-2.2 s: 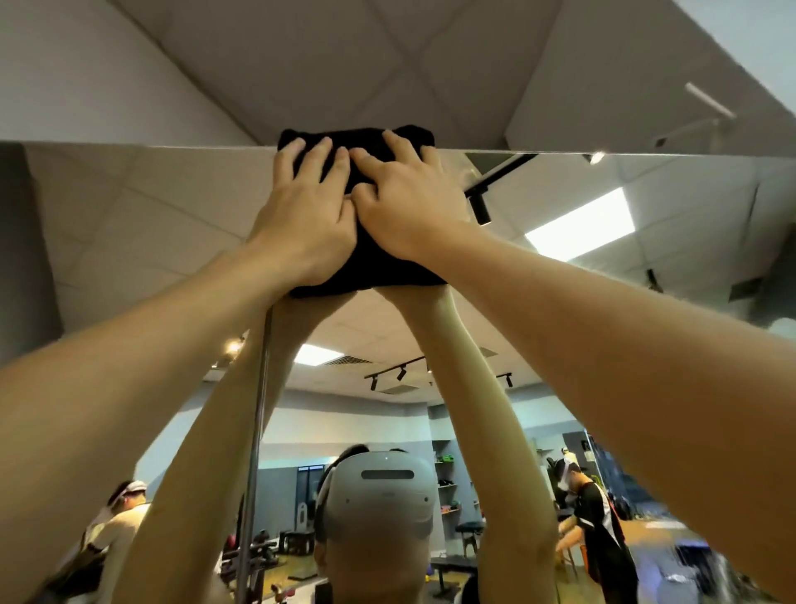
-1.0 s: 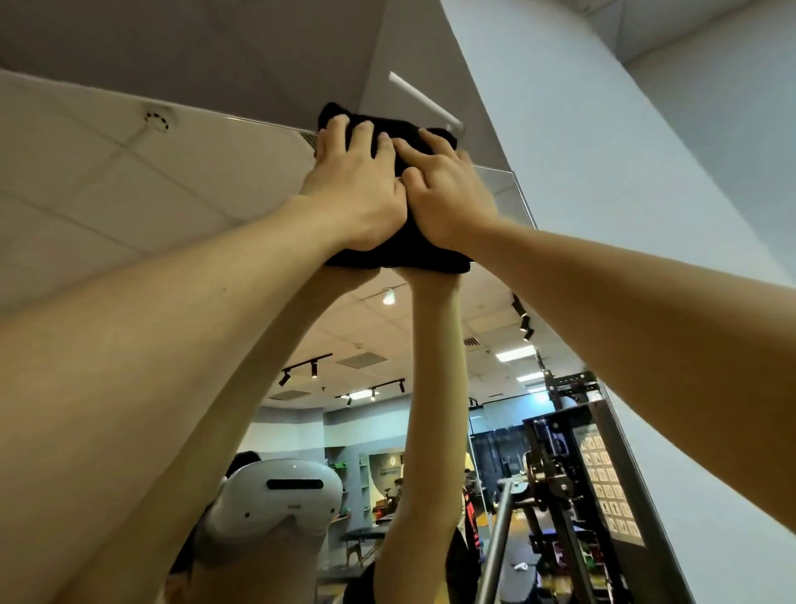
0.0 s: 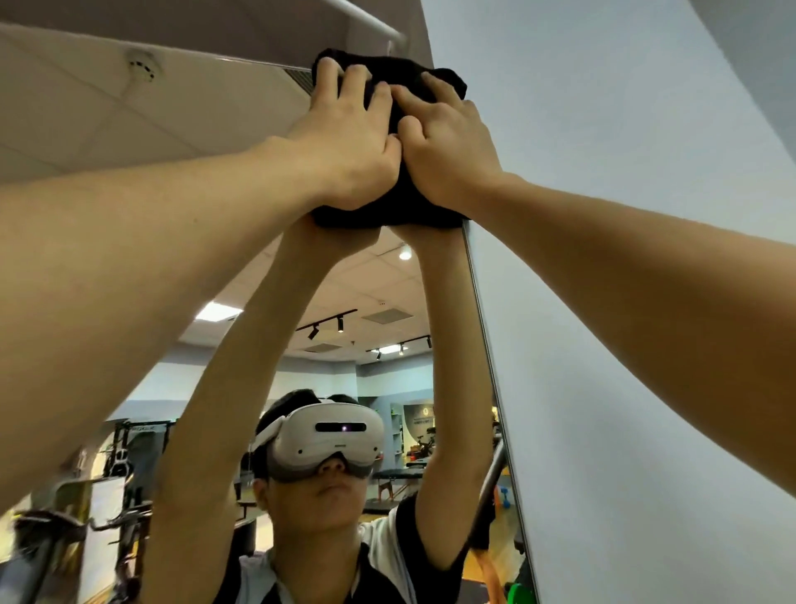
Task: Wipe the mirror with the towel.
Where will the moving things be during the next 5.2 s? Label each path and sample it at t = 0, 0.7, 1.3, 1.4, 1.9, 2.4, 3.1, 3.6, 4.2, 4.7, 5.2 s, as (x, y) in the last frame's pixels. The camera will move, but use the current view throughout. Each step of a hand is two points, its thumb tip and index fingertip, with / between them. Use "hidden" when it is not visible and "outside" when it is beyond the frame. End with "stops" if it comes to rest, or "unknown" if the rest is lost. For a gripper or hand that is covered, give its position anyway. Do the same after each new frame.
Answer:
black folded towel: (391, 139) (394, 177) (391, 215) (386, 218) (358, 212) (265, 203) outside outside outside outside outside
left hand: (390, 135)/(373, 83) (392, 189)/(376, 127) (395, 262)/(363, 193) (387, 259)/(354, 190) (351, 246)/(318, 181) (236, 238)/(209, 174) outside outside outside outside outside
right hand: (414, 115)/(395, 79) (404, 169)/(396, 118) (403, 226)/(392, 164) (393, 222)/(387, 160) (352, 210)/(351, 149) (240, 200)/(250, 133) outside outside outside outside outside

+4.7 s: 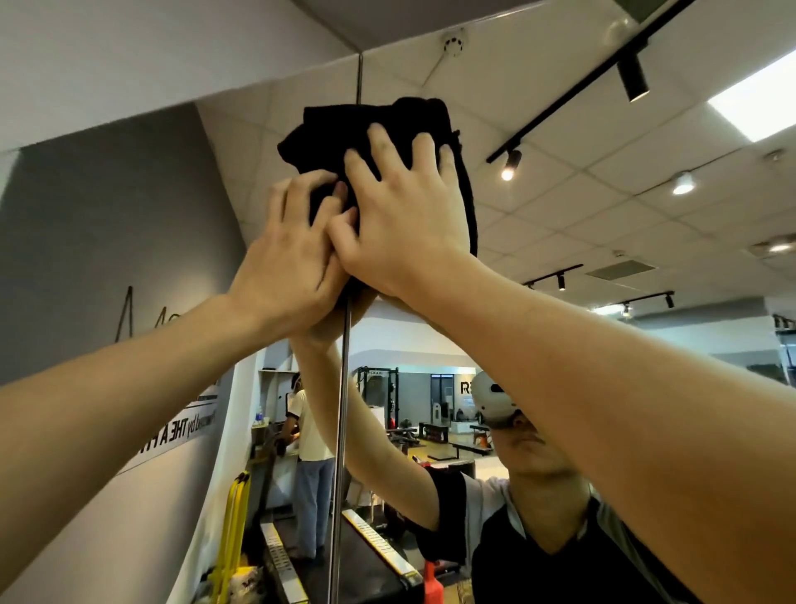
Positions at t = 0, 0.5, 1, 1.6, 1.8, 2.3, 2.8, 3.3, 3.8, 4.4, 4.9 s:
black folded towel: (379, 193) (370, 278) (398, 294) (479, 286) (533, 282) outside outside outside outside outside outside
left hand: (354, 230)/(344, 185) (341, 328)/(340, 286) (373, 348)/(374, 297) (461, 348)/(458, 277) (517, 346)/(511, 275) outside outside outside outside outside outside
right hand: (345, 205)/(363, 149) (334, 319)/(360, 244) (388, 323)/(400, 256) (483, 309)/(477, 249) (537, 307)/(530, 243) outside outside outside outside unknown

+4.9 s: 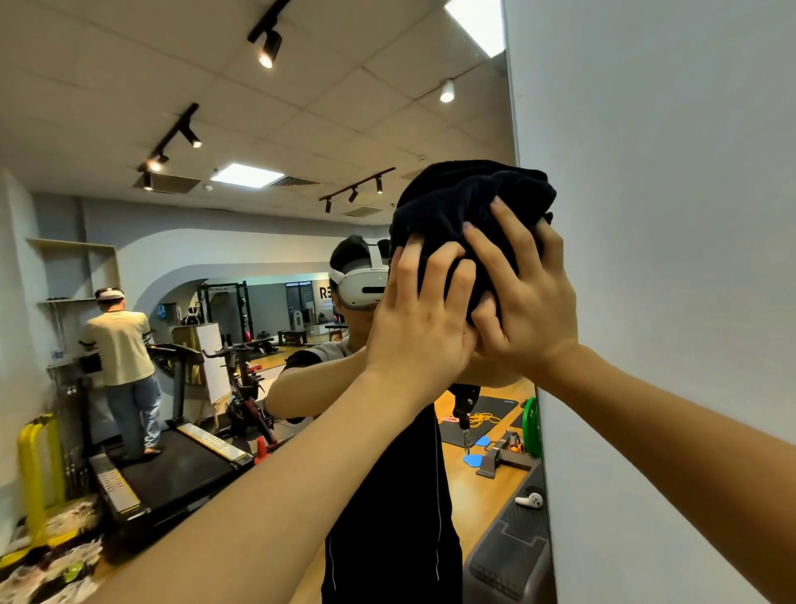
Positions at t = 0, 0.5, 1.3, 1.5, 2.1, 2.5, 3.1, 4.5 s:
black folded towel: (470, 255) (471, 258) (460, 265) (398, 269) (63, 294) outside outside outside
left hand: (471, 298)/(455, 257) (473, 299)/(456, 255) (435, 316)/(429, 247) (368, 318)/(369, 254) (19, 345)/(6, 276) outside outside outside
right hand: (483, 282)/(477, 223) (483, 285)/(477, 224) (450, 288)/(447, 227) (382, 296)/(386, 233) (10, 335)/(28, 259) outside outside (8, 453)/outside

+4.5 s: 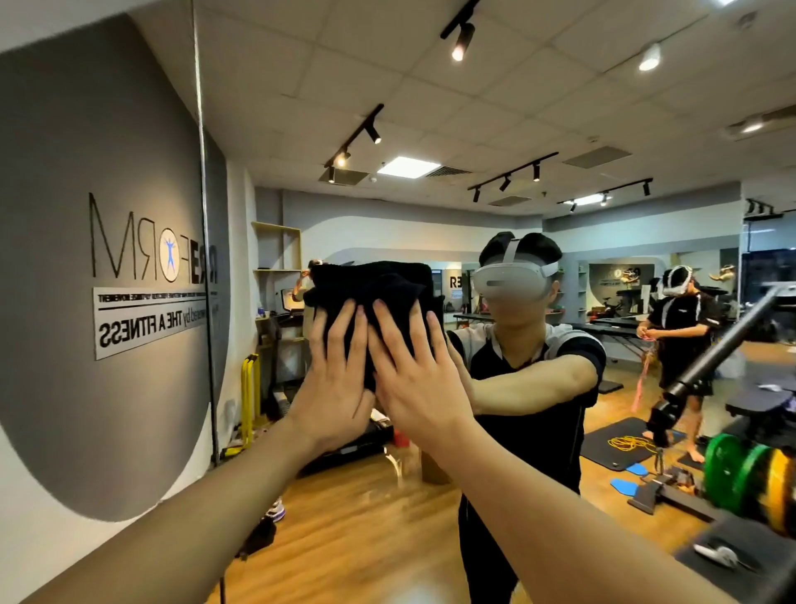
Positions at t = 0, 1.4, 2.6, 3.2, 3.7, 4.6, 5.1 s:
black folded towel: (374, 328) (750, 312) outside (732, 421) (598, 409) (337, 398) (267, 394)
left hand: (371, 387)/(360, 313) (771, 372)/(738, 295) outside (690, 471)/(691, 399) (547, 462)/(551, 396) (300, 431)/(301, 380) (234, 428)/(229, 379)
right hand: (380, 369)/(376, 313) (779, 358)/(772, 294) outside (715, 482)/(716, 409) (570, 473)/(573, 406) (305, 449)/(322, 392) (234, 443)/(248, 387)

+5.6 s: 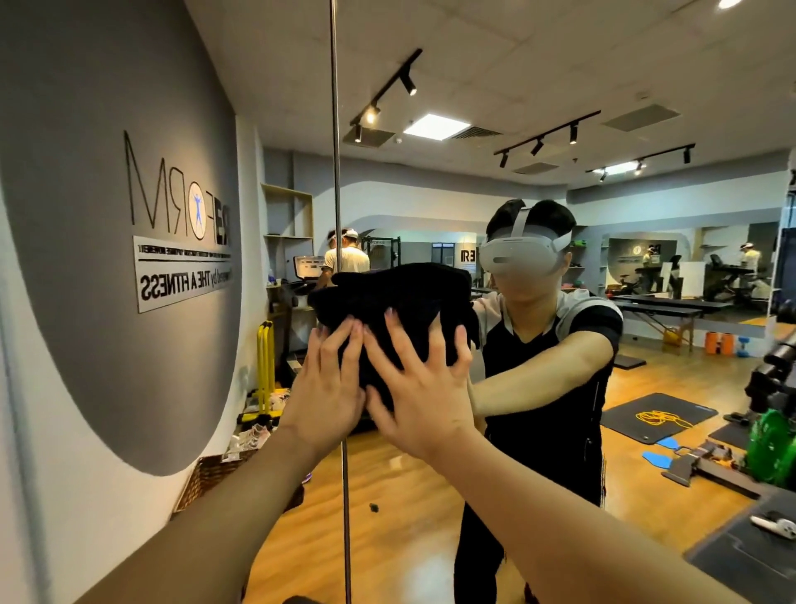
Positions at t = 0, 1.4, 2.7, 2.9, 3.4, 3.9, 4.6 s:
black folded towel: (394, 339) (402, 351) (524, 397) (597, 409) outside outside outside
left hand: (357, 381)/(350, 323) (372, 365)/(369, 320) (527, 428)/(516, 361) (612, 443)/(597, 373) outside outside unknown
right hand: (374, 386)/(376, 326) (375, 404)/(374, 346) (529, 453)/(526, 394) (609, 467)/(607, 406) outside outside outside

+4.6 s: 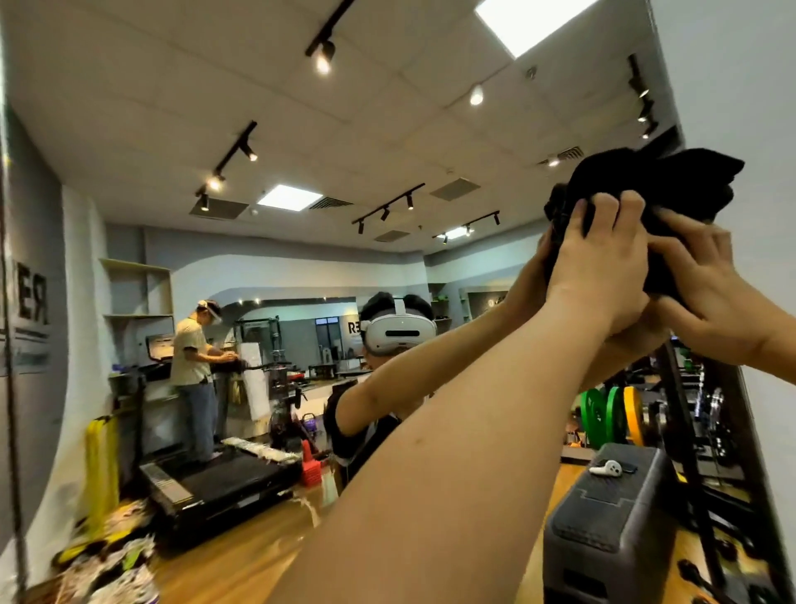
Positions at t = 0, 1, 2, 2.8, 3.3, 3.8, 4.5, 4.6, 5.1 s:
black folded towel: (641, 227) (233, 285) (77, 404) (391, 369) (557, 326) (668, 321) (719, 438) (710, 445) (582, 451)
right hand: (651, 300)/(636, 238) (197, 356)/(207, 282) (61, 471)/(74, 395) (409, 422)/(400, 360) (590, 380)/(575, 320) (687, 373)/(675, 319) (726, 506)/(712, 433) (706, 513)/(696, 438) (552, 528)/(564, 449)

